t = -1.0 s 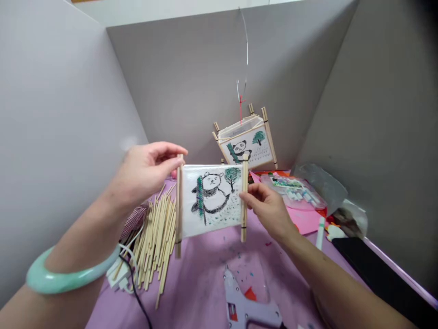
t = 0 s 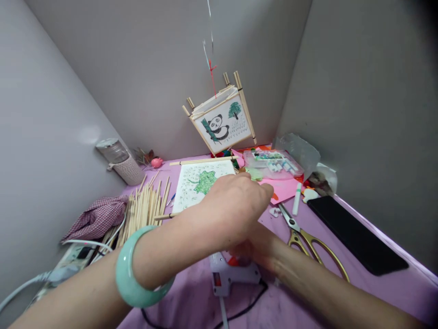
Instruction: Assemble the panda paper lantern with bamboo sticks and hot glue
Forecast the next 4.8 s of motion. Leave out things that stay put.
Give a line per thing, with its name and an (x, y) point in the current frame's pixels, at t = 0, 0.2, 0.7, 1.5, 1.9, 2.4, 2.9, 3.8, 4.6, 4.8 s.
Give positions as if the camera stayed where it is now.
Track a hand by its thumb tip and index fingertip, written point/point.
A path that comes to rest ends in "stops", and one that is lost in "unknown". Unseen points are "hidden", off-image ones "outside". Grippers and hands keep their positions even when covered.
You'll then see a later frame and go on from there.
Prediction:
paper lantern with panda and green leaf drawings: (205, 189) (205, 189) (214, 189) (218, 186) (218, 185) (214, 185) (211, 185) (215, 185) stops
left hand: (247, 213)/(256, 211) (246, 211)/(256, 209) (184, 173)/(186, 164) (193, 218)/(197, 225) (192, 218)/(193, 226) (194, 221)/(195, 226) (194, 220)/(193, 224) (190, 220)/(198, 217) (191, 222)/(197, 225) (192, 221)/(196, 221)
right hand: (230, 225)/(230, 232) (241, 220)/(241, 212) (235, 199)/(239, 208) (239, 211)/(245, 216) stops

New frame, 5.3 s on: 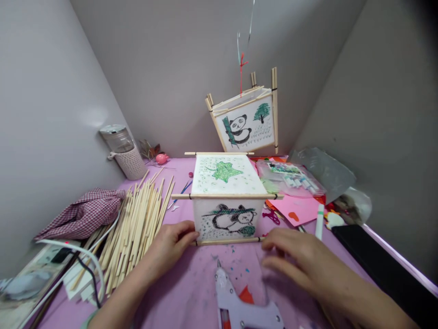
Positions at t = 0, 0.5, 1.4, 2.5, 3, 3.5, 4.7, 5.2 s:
paper lantern with panda and green leaf drawings: (227, 197) (227, 199) (233, 193) stops
lavender hot glue gun: (240, 307) (233, 305) (237, 256) (223, 247) (226, 246) (222, 247) (240, 247) (248, 247)
left hand: (197, 233)/(202, 236) (198, 234)/(202, 235) (197, 226)/(201, 226) stops
right hand: (263, 257)/(265, 258) outside/(237, 299) (229, 255)/(223, 275) (214, 242)/(215, 266) (217, 241)/(219, 267) (215, 242)/(214, 266) (231, 242)/(233, 270) (240, 242)/(242, 270)

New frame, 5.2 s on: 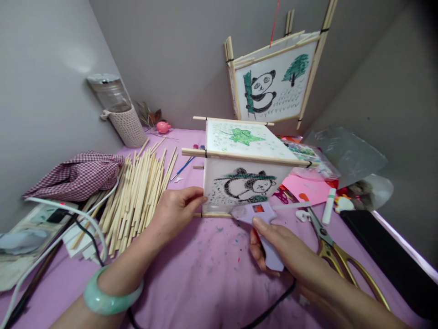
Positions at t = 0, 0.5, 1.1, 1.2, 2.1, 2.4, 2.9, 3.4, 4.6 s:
lavender hot glue gun: (260, 222) (267, 222) (275, 223) (277, 223) (290, 224) (294, 225) (298, 227) (302, 231) (241, 299)
right hand: (251, 217)/(250, 243) (260, 217)/(259, 244) (267, 216)/(267, 243) (268, 216)/(268, 244) (281, 217)/(282, 247) (284, 217)/(286, 245) (287, 219)/(291, 247) (289, 226)/(294, 260) (268, 206)/(268, 210)

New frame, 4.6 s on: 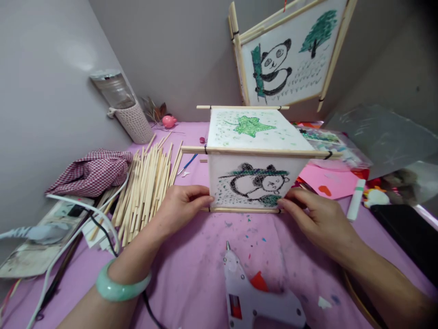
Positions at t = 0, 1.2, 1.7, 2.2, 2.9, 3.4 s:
left hand: (212, 199)/(215, 199) (212, 199)/(213, 203) (211, 200)/(211, 205) (206, 209)/(205, 210) stops

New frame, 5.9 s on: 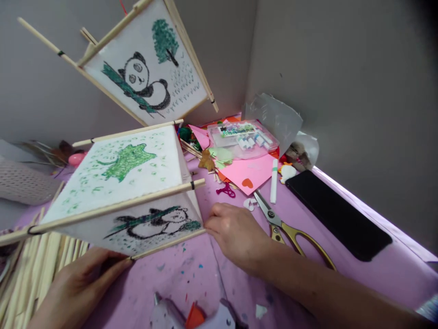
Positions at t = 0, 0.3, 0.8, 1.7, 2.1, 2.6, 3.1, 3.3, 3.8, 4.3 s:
paper lantern with panda and green leaf drawings: (130, 192) (143, 190) (162, 187) (168, 186) (169, 184) (170, 186) (166, 185) (167, 186) stops
right hand: (211, 229)/(211, 237) (211, 227)/(212, 236) (206, 225)/(206, 224) (203, 225)/(205, 225) (204, 224)/(208, 228) (202, 223)/(207, 229) (203, 224)/(204, 225) (201, 223)/(201, 226) (199, 230)/(203, 226) (201, 227)/(205, 227)

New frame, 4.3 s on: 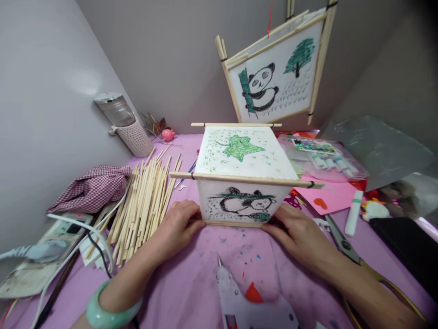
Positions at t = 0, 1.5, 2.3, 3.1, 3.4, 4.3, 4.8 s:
paper lantern with panda and green leaf drawings: (242, 177) (249, 164) (231, 182) (230, 180) stops
left hand: (205, 221)/(203, 223) (202, 142)/(202, 129) (195, 228)/(194, 201) (174, 120)/(183, 122) (179, 118)/(187, 123) (192, 235)/(199, 239) (195, 233)/(201, 239)
right hand: (265, 221)/(266, 224) (316, 180)/(311, 177) (282, 215)/(274, 211) (272, 213)/(267, 220) (272, 212)/(268, 218) (270, 218)/(264, 220) (270, 221)/(266, 225)

